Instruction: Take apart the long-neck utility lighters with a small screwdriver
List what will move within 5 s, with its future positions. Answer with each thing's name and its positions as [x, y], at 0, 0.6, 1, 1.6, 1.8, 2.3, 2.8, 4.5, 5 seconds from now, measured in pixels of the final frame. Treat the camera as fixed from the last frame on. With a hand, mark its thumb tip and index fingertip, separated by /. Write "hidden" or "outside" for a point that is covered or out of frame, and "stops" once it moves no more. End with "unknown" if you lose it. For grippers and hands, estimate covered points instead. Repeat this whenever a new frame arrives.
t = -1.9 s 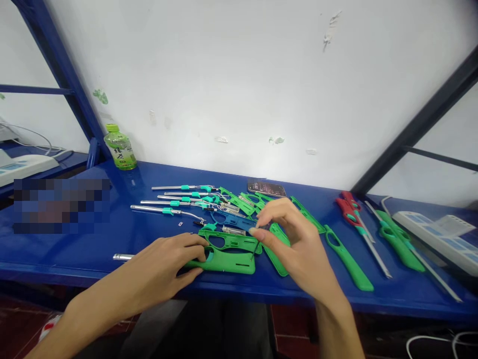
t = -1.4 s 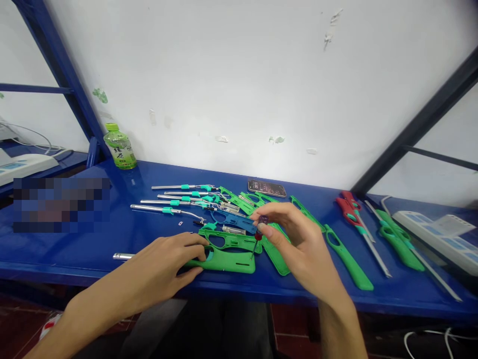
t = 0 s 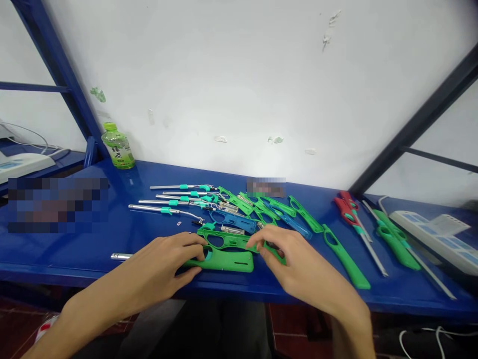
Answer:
small screwdriver with dark red handle: [273, 248] [269, 248] [270, 245] [265, 253] [263, 256] [259, 263] [253, 270] [323, 241] [329, 242]
green lighter upper shell: [223, 260] [223, 260] [223, 259] [221, 260] [219, 260] [221, 259] [223, 261] [299, 238] [338, 254]
metal lighter neck with teal collar: [125, 257] [125, 256] [126, 256] [129, 256] [129, 257] [139, 245] [143, 246] hidden [121, 262]
left hand: [196, 264]/[200, 268] [194, 263]/[198, 268] [197, 262]/[201, 269] [196, 265]/[203, 270] [192, 265]/[200, 271] [196, 260]/[206, 263] [191, 265]/[216, 247] [196, 252]/[206, 256] [195, 248]/[206, 251]
right hand: [258, 246]/[248, 250] [250, 253]/[250, 260] [250, 243]/[250, 250] [192, 212]/[193, 217] [190, 209]/[189, 218] [231, 276]/[231, 252] [236, 271]/[233, 259] [301, 227]/[299, 248] [342, 247]/[341, 266]

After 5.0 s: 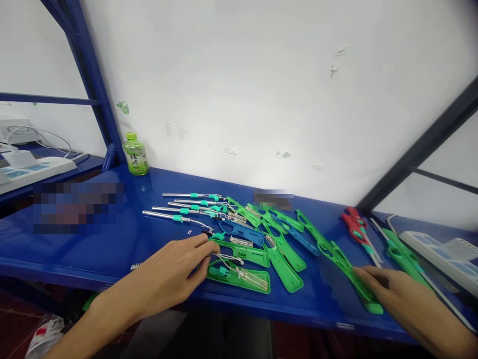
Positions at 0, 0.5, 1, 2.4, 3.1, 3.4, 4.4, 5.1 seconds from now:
small screwdriver with dark red handle: [340, 260] [348, 263] [272, 273] [270, 282] [266, 286] [263, 283] hidden hidden
green lighter upper shell: [350, 273] [331, 276] stops
green lighter lower shell: [236, 276] [226, 278] [226, 278] [226, 278] [226, 278] [226, 278] [226, 278] [235, 276]
metal lighter neck with teal collar: [137, 267] [141, 262] [144, 262] [161, 233] stops
clear lighter fuel tank: [253, 280] [253, 280] [256, 264] [240, 272] [235, 286] [227, 269] [193, 246] hidden
left hand: [207, 258]/[217, 261] [218, 253]/[216, 260] [219, 246]/[218, 251] [231, 268]/[236, 276] [226, 261]/[227, 272] [221, 252]/[219, 266] [181, 227]/[183, 238] [212, 274]/[224, 264]
right hand: [353, 266]/[352, 286] [309, 251]/[310, 257] [250, 264]/[249, 261] [232, 268]/[240, 304] [226, 289]/[220, 283] [232, 272]/[219, 268] [207, 248]/[202, 246] [245, 285]/[242, 272]

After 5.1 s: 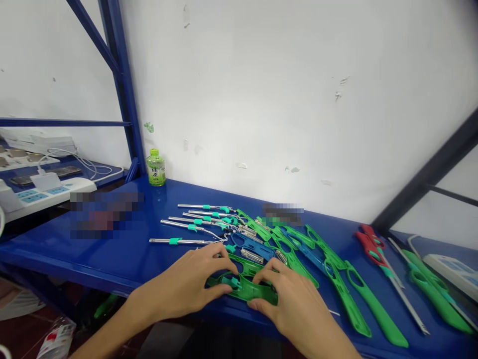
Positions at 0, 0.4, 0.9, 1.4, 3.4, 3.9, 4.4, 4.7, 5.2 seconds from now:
small screwdriver with dark red handle: hidden hidden hidden hidden [436, 315] [411, 302] [353, 299] [378, 303] [297, 297]
green lighter lower shell: [246, 289] [244, 287] [249, 266] [243, 264] [256, 263] stops
teal lighter trigger piece: [231, 283] [226, 278] [221, 272] [221, 272] hidden hidden hidden hidden hidden
red long-neck lighter: [378, 259] [378, 259] [378, 259] [378, 259] [378, 259] [376, 254] [258, 250] [230, 283] [209, 258]
left hand: [224, 286]/[235, 276] [222, 277]/[228, 280] [193, 236]/[205, 231] [190, 234]/[194, 239] unknown
right hand: [256, 300]/[253, 287] [249, 298]/[248, 286] [260, 258]/[263, 248] [225, 281]/[224, 262] [398, 290]/[406, 307] [388, 290]/[389, 301] [314, 302]/[317, 305] [331, 277]/[313, 292] [255, 282]/[247, 281]

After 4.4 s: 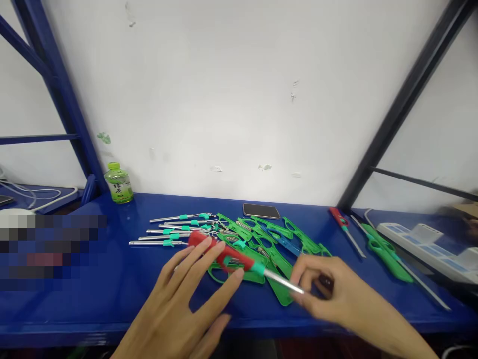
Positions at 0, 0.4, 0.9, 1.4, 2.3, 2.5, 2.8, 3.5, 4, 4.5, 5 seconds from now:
small screwdriver with dark red handle: [326, 284] [343, 284] [277, 296] [275, 282] [284, 279] [283, 276] [274, 287] [297, 255] [282, 254] [282, 261] [287, 259]
red long-neck lighter: [232, 259] [202, 304] [179, 280] [203, 263] [212, 257] [225, 257] [219, 285] [226, 294] [231, 297] stops
left hand: [207, 302]/[235, 281] [192, 299]/[215, 292] [182, 249]/[197, 263] [191, 250]/[205, 242] [188, 256]/[208, 273] [199, 283]/[210, 265] [215, 285]/[227, 265] [214, 298]/[223, 277] [219, 302]/[231, 288] [221, 302]/[233, 287] [221, 297]/[234, 286]
right hand: [294, 296]/[297, 298] [304, 269]/[292, 286] [236, 292]/[230, 292] [238, 274]/[237, 276] [240, 273]/[238, 251] [244, 273]/[239, 253] [235, 293]/[234, 256] [294, 230]/[292, 267] [277, 231]/[277, 265] [256, 251]/[247, 269] [266, 252]/[254, 259]

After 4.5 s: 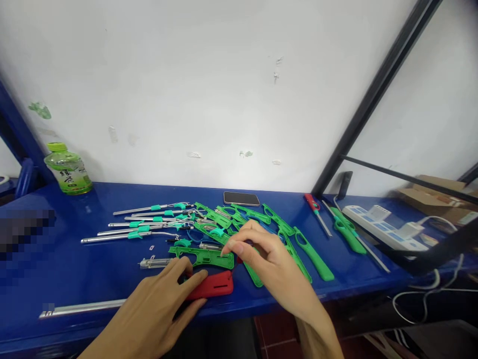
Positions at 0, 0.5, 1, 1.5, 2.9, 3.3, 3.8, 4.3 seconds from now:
small screwdriver with dark red handle: [254, 246] [259, 245] [245, 244] [244, 248] [242, 246] [241, 248] [242, 247] [242, 244]
right hand: [227, 239]/[218, 258] [237, 240]/[225, 247] [234, 236]/[229, 233] [232, 239]/[228, 239] [233, 236]/[228, 238] [234, 238]/[224, 241] [229, 244]/[230, 247] [234, 237]/[228, 241]

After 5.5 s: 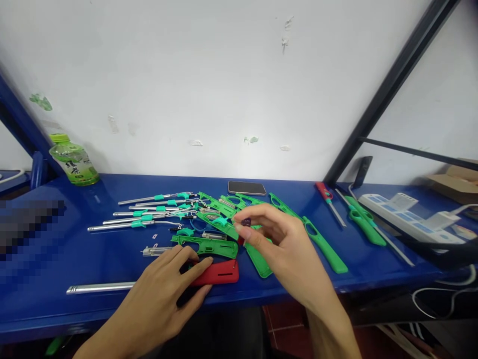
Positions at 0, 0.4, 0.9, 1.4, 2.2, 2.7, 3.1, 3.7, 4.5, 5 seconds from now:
small screwdriver with dark red handle: [243, 230] [243, 234] [243, 233] [244, 229] [242, 233] [263, 241] [253, 259] [247, 252] stops
right hand: [235, 225]/[232, 223] [232, 225]/[230, 228] [239, 219]/[230, 219] [234, 223]/[234, 223] [224, 235]/[228, 231] [243, 237]/[235, 238] [241, 265]/[238, 269] [242, 255]/[238, 266] stops

